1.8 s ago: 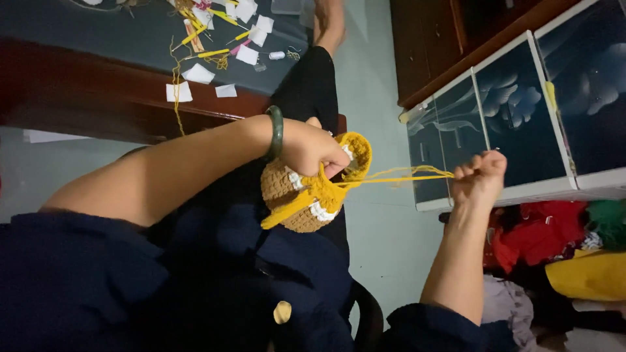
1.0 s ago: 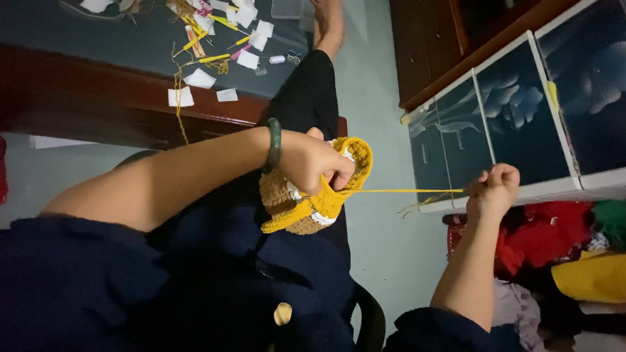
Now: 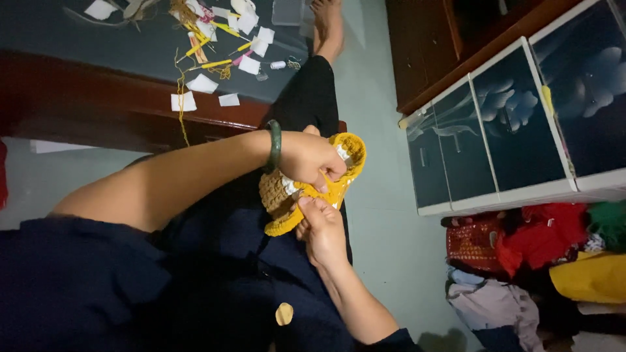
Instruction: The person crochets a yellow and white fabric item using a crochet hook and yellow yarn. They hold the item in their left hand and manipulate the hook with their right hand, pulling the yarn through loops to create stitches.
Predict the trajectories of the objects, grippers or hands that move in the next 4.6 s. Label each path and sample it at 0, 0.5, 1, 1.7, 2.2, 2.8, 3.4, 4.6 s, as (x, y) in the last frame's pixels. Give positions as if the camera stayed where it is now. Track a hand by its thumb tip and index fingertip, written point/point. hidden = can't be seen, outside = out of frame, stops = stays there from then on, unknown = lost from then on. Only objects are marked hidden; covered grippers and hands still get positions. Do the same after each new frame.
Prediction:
yellow, white and tan crocheted bag with strap: (311, 188) (321, 185) (311, 187) (308, 186) (308, 180) (333, 167) (323, 165) (323, 176)
needle threaded with yellow yarn: (301, 203) (303, 222) hidden hidden hidden hidden hidden hidden
left hand: (327, 190)/(322, 179) (311, 203)/(300, 172) (297, 191)/(301, 176) (293, 184)/(293, 170) (284, 176)/(288, 156) (242, 77)/(281, 71) (233, 205)/(235, 208) (295, 185)/(301, 151)
right hand: (302, 197)/(297, 208) (297, 220)/(288, 217) (303, 180)/(320, 187) (300, 172)/(309, 181) (329, 181)/(330, 181) (335, 175)/(342, 181) (321, 181)/(321, 172) (287, 224)/(289, 213)

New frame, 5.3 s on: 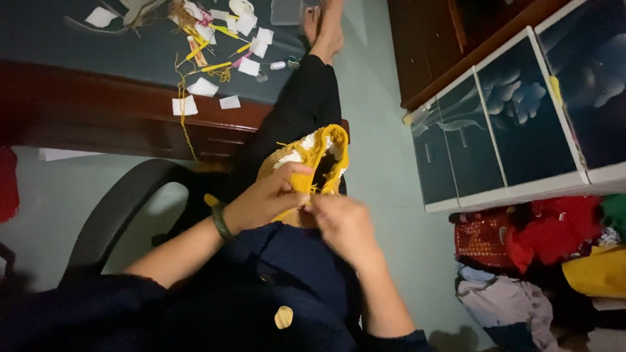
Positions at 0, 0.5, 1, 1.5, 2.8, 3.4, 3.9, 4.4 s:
needle threaded with yellow yarn: (313, 198) (319, 199) hidden hidden (354, 131) (306, 190) (301, 189) (310, 187)
left hand: (297, 200)/(310, 170) (295, 186)/(320, 176) (303, 187)/(302, 158) (285, 176)/(298, 158) (287, 188)/(297, 187) (308, 179)/(304, 170) (292, 180)/(288, 144) (290, 177)/(278, 149)
right hand: (312, 208)/(312, 205) (316, 208)/(321, 213) (297, 214)/(311, 210) (304, 203)/(320, 162) (359, 132)/(356, 134) (303, 195)/(302, 191) (294, 194)/(304, 185) (309, 184)/(311, 187)

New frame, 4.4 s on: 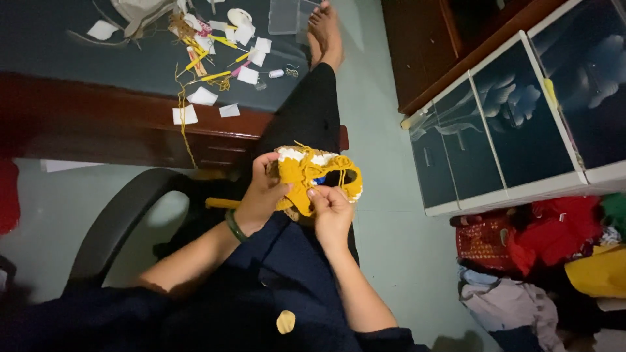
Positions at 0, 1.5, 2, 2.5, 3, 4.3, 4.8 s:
needle threaded with yellow yarn: (310, 194) (312, 175) (311, 196) (312, 191) (300, 203) (304, 198) (369, 222)
left hand: (290, 184)/(278, 157) (304, 193)/(304, 194) (298, 188)/(293, 185) (294, 192)/(288, 194) (284, 200)/(282, 197) (301, 204)/(291, 207) (300, 197)/(292, 198)
right hand: (309, 191)/(311, 193) (319, 171)/(320, 177) (316, 209)/(317, 215) (336, 194)/(322, 184) (306, 210)/(301, 211) (299, 202)/(304, 193) (416, 208)/(412, 210)

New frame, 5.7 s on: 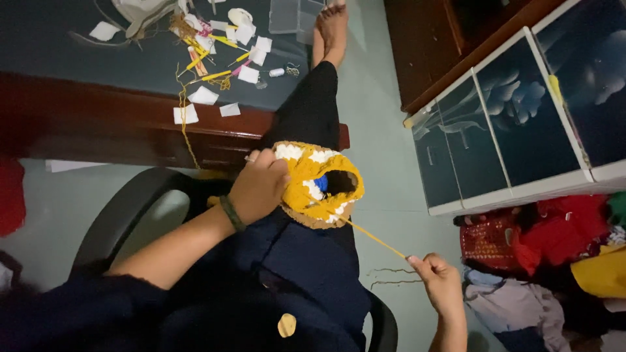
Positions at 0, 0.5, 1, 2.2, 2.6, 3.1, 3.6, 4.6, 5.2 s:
yellow, white and tan crocheted bag with strap: (317, 185) (309, 177) (305, 176) (306, 177) (306, 180) (307, 178) (308, 181) (314, 181) (315, 182)
needle threaded with yellow yarn: (405, 257) (352, 324) (293, 49) (284, 167) (282, 173) (279, 184) (373, 241) (369, 261) (380, 253)
left hand: (285, 175)/(280, 179) (300, 179)/(292, 186) (282, 173)/(278, 174) (277, 168)/(277, 173) (278, 166)/(278, 177) (280, 177)/(279, 178) (276, 165)/(273, 175) (282, 177)/(291, 180) (265, 170)/(286, 172)
right hand: (412, 261)/(433, 279) (350, 339)/(377, 341) (296, 27)/(308, 33) (294, 166)/(287, 170) (290, 183)/(284, 174) (282, 186)/(282, 189) (375, 246)/(380, 233) (368, 267)/(375, 274) (378, 257)/(396, 275)

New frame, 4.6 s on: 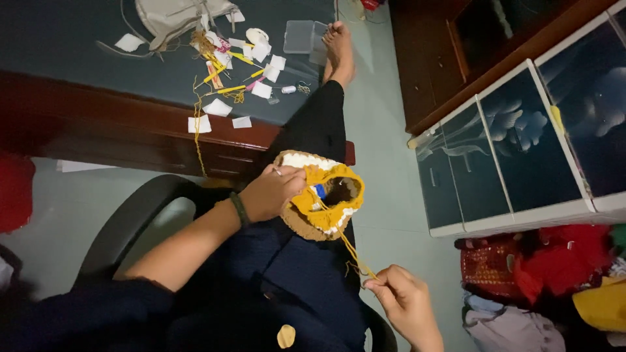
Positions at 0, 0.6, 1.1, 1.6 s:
needle threaded with yellow yarn: (370, 276) (381, 269) (423, 236) (403, 211)
left hand: (288, 188)/(296, 192) (272, 181)/(292, 184) (299, 188)/(305, 192) (289, 180)/(284, 186)
right hand: (369, 282)/(376, 290) (379, 273)/(396, 292) (438, 236)/(421, 234) (424, 192)/(428, 213)

